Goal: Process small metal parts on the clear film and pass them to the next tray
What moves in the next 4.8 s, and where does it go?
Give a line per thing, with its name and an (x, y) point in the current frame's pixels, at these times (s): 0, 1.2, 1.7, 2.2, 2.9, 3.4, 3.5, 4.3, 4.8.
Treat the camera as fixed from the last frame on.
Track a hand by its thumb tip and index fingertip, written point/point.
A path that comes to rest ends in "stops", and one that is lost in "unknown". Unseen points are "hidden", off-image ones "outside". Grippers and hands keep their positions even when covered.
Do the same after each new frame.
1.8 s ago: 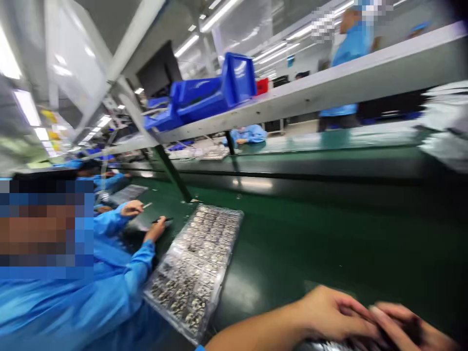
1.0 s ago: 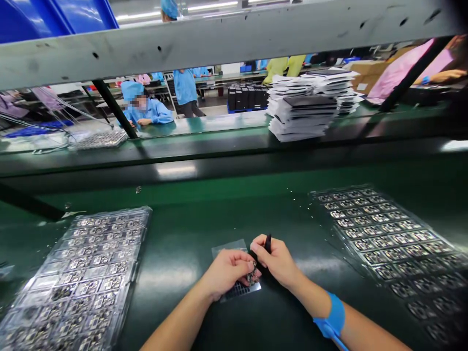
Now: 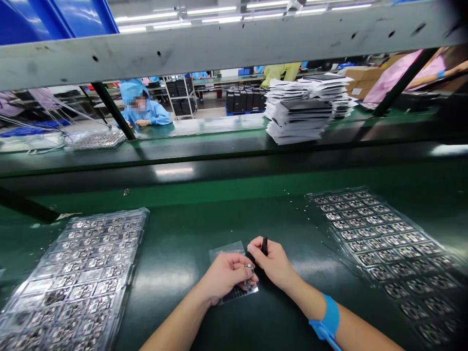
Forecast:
black tweezers: (264, 247) (262, 247) (251, 267) (251, 270) (254, 262) (266, 254) stops
small metal part: (249, 275) (225, 258) (224, 259) (228, 263) (229, 264) (232, 268) stops
left hand: (258, 271)/(255, 272) (231, 242)/(232, 249) (232, 246)/(234, 253) (236, 251)/(239, 258) (236, 251)/(239, 258) (238, 253)/(241, 263) (238, 253)/(242, 262) (241, 253)/(244, 266) (241, 253)/(243, 266)
right hand: (250, 245)/(252, 256) (253, 245)/(250, 259) (242, 276)/(240, 276) (242, 277)/(240, 280) (241, 272)/(243, 272) (251, 254)/(252, 257) stops

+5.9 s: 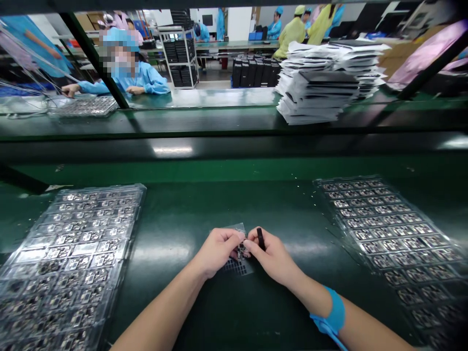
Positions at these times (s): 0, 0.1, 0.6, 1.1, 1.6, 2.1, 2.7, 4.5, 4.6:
black tweezers: (261, 240) (262, 237) (267, 243) (264, 244) (271, 233) (265, 228) (264, 229) (258, 222) (264, 221)
small metal part: (244, 250) (248, 250) (254, 240) (252, 244) (254, 240) (229, 195) (207, 160) stops
left hand: (248, 236)/(249, 250) (250, 240)/(251, 248) (251, 241)/(252, 235) (253, 244)/(258, 237) (252, 239)/(255, 232) (222, 186)/(217, 184) (191, 256)/(193, 249) (252, 235)/(248, 228) (251, 236)/(245, 230)
right hand: (245, 241)/(250, 247) (246, 239)/(250, 246) (257, 240)/(255, 249) (254, 240)/(252, 249) (261, 230)/(254, 239) (256, 223)/(253, 234) (252, 227)/(252, 236) (247, 224)/(253, 229) (248, 225)/(249, 229)

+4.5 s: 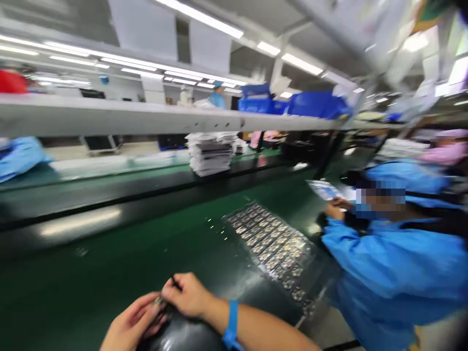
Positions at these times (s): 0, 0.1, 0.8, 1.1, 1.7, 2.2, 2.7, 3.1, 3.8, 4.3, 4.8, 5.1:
black tweezers: (176, 284) (182, 279) (183, 290) (183, 289) (182, 292) (183, 284) (173, 320) (172, 325) (176, 318) (183, 297) stops
small metal part: (159, 302) (163, 302) (165, 322) (164, 322) (163, 328) (154, 334) (146, 331) (149, 335) (150, 337) stops
left hand: (161, 305)/(166, 297) (162, 307)/(164, 301) (168, 317)/(171, 313) (168, 318)/(171, 313) (169, 321)/(170, 321) (160, 312)/(159, 321) (150, 311)/(151, 318) (153, 313)/(155, 324) (154, 315)/(157, 325) (154, 313)/(158, 325) stops
right hand: (164, 293)/(171, 296) (165, 294)/(168, 297) (163, 307)/(170, 310) (163, 306)/(170, 310) (163, 307)/(169, 311) (172, 290)/(171, 304) (161, 338)/(158, 343) (159, 341)/(158, 345) (160, 339)/(161, 346) (168, 306)/(170, 312) stops

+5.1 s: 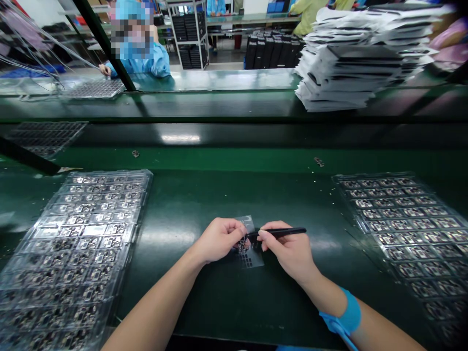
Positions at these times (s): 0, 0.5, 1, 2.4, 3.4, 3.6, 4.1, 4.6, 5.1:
black tweezers: (278, 232) (277, 232) (279, 230) (286, 230) (276, 229) (276, 229) (276, 231) (276, 231) (275, 250)
right hand: (262, 231)/(260, 235) (262, 230)/(261, 234) (262, 228)/(262, 233) (268, 229)/(265, 230) (260, 228)/(260, 230) (260, 228)/(259, 230) (261, 229)/(260, 232) (261, 230)/(259, 232) (258, 243)/(253, 244)

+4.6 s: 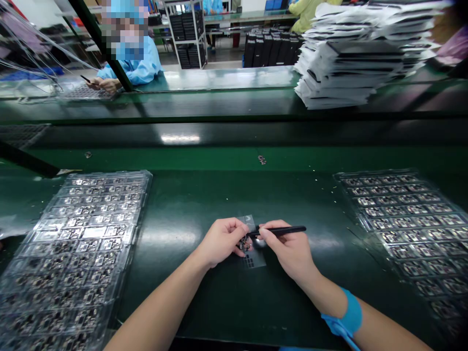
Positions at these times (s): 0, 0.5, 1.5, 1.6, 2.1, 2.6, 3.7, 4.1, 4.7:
black tweezers: (278, 231) (277, 250) (274, 234) (276, 231) (283, 233) (277, 225) (274, 222) stops
small metal part: (244, 244) (248, 243) (256, 240) (259, 239) (266, 242) (260, 226) (261, 171) (312, 259) (203, 149)
left hand: (251, 226)/(249, 235) (252, 226)/(248, 236) (258, 236)/(265, 231) (260, 238)/(267, 231) (260, 240)/(265, 231) (244, 219)/(241, 212) (241, 174)/(236, 169) (259, 227)/(252, 222) (190, 234)/(190, 226)
right hand: (263, 230)/(261, 232) (260, 243)/(255, 245) (257, 233)/(260, 243) (257, 233)/(261, 243) (266, 231)/(266, 244) (262, 222)/(258, 231) (265, 215)/(262, 226) (267, 214)/(262, 220) (264, 217)/(262, 225)

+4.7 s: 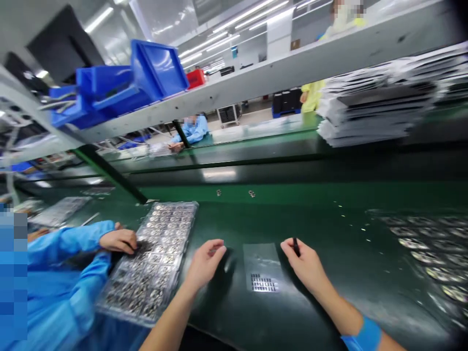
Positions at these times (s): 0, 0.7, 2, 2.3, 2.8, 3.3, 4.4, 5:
black tweezers: (296, 248) (292, 249) (293, 245) (292, 248) (296, 249) (294, 255) (292, 257) (289, 258)
small metal part: hidden (166, 252) (274, 250) (274, 253) (279, 263) (278, 263) (278, 267) (273, 275)
left hand: (224, 248)/(224, 243) (167, 243)/(162, 249) (281, 247)/(275, 242) (281, 255)/(278, 252) (284, 259)/(284, 261) (283, 262)/(284, 261) (284, 268)/(283, 268) (283, 263)/(278, 269)
right hand: (283, 242)/(284, 251) (280, 246)/(283, 254) (280, 238)/(281, 248) (277, 241)/(279, 251) (280, 246)/(282, 255) (277, 248)/(283, 263) stops

